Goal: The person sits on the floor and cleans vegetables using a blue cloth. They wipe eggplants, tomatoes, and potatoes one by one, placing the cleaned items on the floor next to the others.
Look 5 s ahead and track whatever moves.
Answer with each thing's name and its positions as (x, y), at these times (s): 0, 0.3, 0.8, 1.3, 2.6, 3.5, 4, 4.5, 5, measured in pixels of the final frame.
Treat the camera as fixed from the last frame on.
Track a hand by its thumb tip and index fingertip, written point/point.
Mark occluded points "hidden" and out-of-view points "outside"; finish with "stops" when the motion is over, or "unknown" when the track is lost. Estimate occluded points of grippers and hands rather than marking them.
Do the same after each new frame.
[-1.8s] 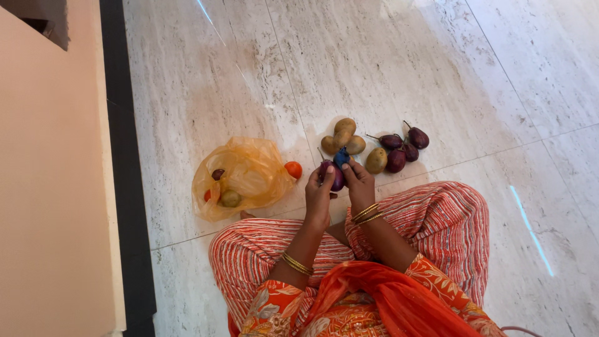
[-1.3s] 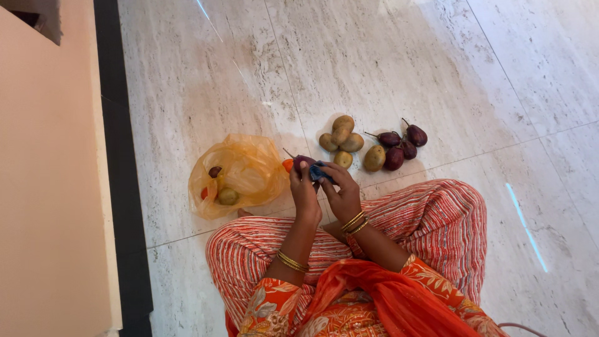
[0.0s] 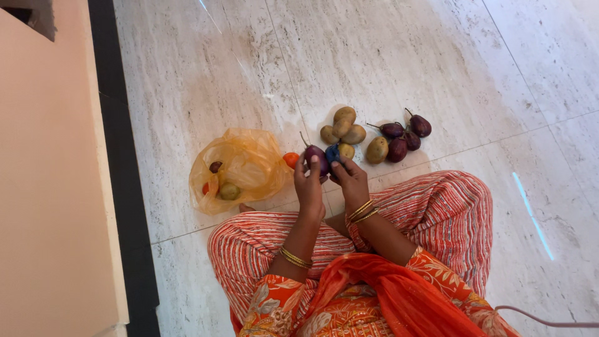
blue cloth: (332, 154) (326, 161) (336, 156) (342, 150) (324, 165) (317, 172) (344, 150) (323, 174) (342, 157)
purple eggplant: (316, 160) (312, 156) (316, 157) (328, 161) (308, 166) (304, 158) (336, 171) (308, 168) (326, 163)
left hand: (314, 157)/(308, 152) (314, 156)/(309, 150) (313, 157)/(309, 148) (327, 157)/(326, 153) (296, 160)/(296, 151) (297, 157)/(292, 149) (333, 162)/(335, 155) (299, 161)/(305, 159) (318, 160)/(313, 153)
right hand: (335, 164)/(332, 157) (329, 169)/(329, 161) (337, 163)/(334, 157) (343, 157)/(339, 151) (327, 174)/(324, 165) (322, 181)/(321, 171) (348, 159)/(347, 153) (326, 183)/(325, 173) (344, 165)/(339, 163)

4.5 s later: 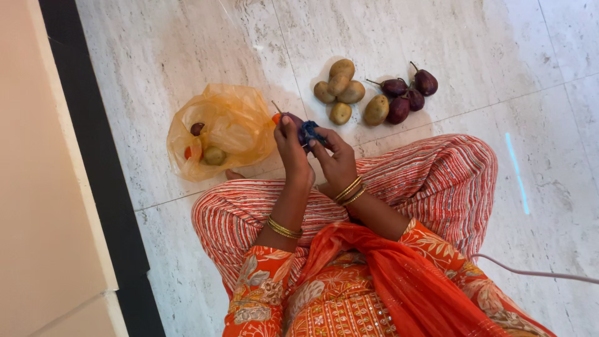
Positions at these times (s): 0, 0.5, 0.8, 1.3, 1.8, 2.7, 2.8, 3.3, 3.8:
blue cloth: (310, 134) (331, 115) (317, 122) (364, 94) (479, 19) (462, 39) (458, 41) (462, 40) (435, 58)
purple eggplant: (293, 127) (313, 121) (299, 118) (335, 112) (450, 46) (457, 59) (456, 59) (459, 56) hidden
left hand: (283, 119)/(289, 117) (304, 118)/(299, 110) (291, 113)/(299, 109) (324, 107)/(335, 103) (332, 100)/(339, 98) (345, 105)/(349, 100) (347, 106)/(351, 101) stops
right hand: (313, 144)/(312, 132) (332, 124)/(327, 121) (318, 136)/(320, 122) (344, 110)/(357, 92) (452, 47)/(482, 22) (458, 63)/(480, 44) (456, 62)/(476, 41) (456, 66)/(482, 44) (435, 71)/(441, 50)

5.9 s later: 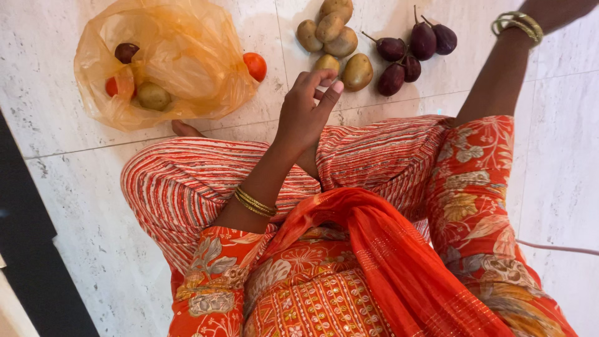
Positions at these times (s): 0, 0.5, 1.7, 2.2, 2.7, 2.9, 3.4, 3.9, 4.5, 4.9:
blue cloth: hidden (473, 11) hidden hidden (459, 7) hidden hidden hidden (382, 46) (347, 55)
left hand: (341, 85)/(334, 73) (342, 85)/(335, 73) (338, 85)/(332, 73) (338, 80)/(332, 69) (334, 86)/(327, 76) (335, 86)/(329, 76) (336, 85)/(330, 78) (337, 86)/(331, 80) (296, 50)/(280, 31) (155, 49)/(133, 48)
right hand: outside (460, 13)/(469, 4) unknown

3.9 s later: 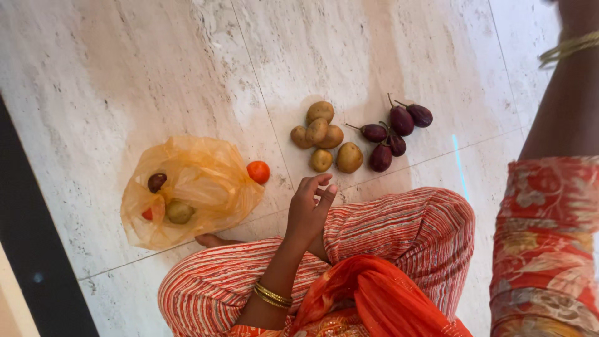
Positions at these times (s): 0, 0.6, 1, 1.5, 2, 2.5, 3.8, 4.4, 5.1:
blue cloth: hidden (371, 142) (340, 154) (332, 152) (332, 158) (326, 159) (298, 169) (286, 176) (292, 186)
small red tomato: (148, 213) (148, 213) (148, 213) (148, 213) (148, 213) hidden (300, 183) (286, 181) (269, 179)
left hand: (334, 187)/(329, 176) (291, 177)/(275, 159) (174, 180)/(157, 180) (218, 189)/(203, 176) (162, 186)/(144, 180) (157, 189)/(141, 183) (301, 178)/(293, 168) (271, 169)/(266, 165) (273, 171)/(257, 159)
right hand: (489, 8)/outside (364, 162)/(363, 129) (337, 164)/(337, 146) (331, 160)/(333, 144) (333, 165)/(334, 150) (326, 166)/(324, 151) (308, 171)/(295, 160) (294, 202)/(286, 170) (299, 204)/(291, 178)

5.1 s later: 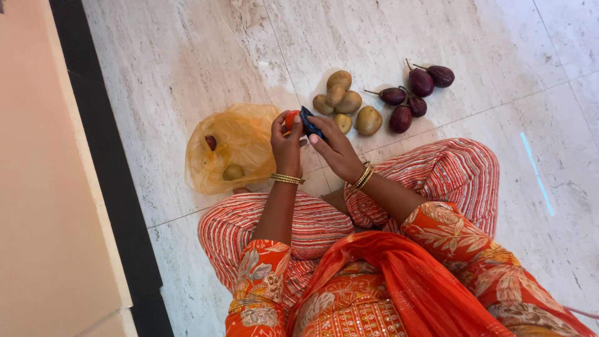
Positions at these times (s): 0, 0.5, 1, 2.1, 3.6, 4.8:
blue cloth: (310, 123) (312, 114) (311, 114) (320, 114) (315, 118) (313, 124)
small red tomato: (292, 119) (317, 128) (303, 123) (325, 127) (310, 128) (298, 121)
left hand: (299, 118)/(289, 113) (327, 128)/(314, 122) (312, 121)/(306, 118) (330, 133)/(319, 118) (320, 126)/(307, 120) (301, 119)/(296, 114)
right hand: (315, 137)/(311, 119) (333, 113)/(316, 111) (324, 123)/(314, 111) (336, 112)/(321, 107) (330, 119)/(315, 115) (327, 120)/(313, 113)

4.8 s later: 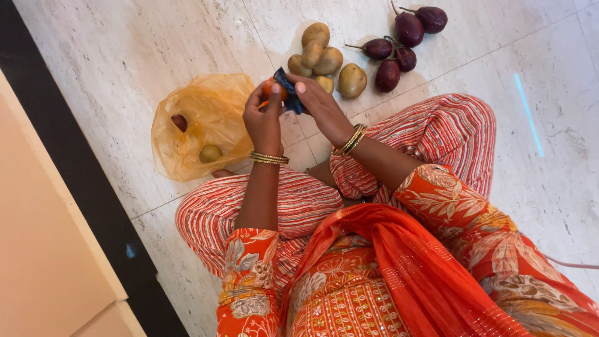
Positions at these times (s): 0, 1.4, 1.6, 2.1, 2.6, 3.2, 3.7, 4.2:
blue cloth: (288, 91) (287, 90) (288, 77) (283, 85) (290, 71) (288, 72) (279, 82) (294, 65)
small red tomato: (271, 89) (271, 87) (292, 93) (268, 82) (292, 87) (292, 89) (271, 84) (303, 83)
left hand: (275, 86)/(270, 80) (280, 82)/(275, 77) (302, 91)/(292, 84) (279, 80)/(267, 73) (303, 95)/(284, 75) (304, 93)/(285, 78) (285, 84)/(266, 74) (314, 91)/(293, 70)
right hand: (302, 85)/(287, 79) (297, 94)/(286, 76) (305, 83)/(292, 70) (296, 89)/(286, 70) (304, 81)/(293, 65) (304, 80)/(293, 67) (292, 97)/(282, 72) (307, 73)/(296, 59)

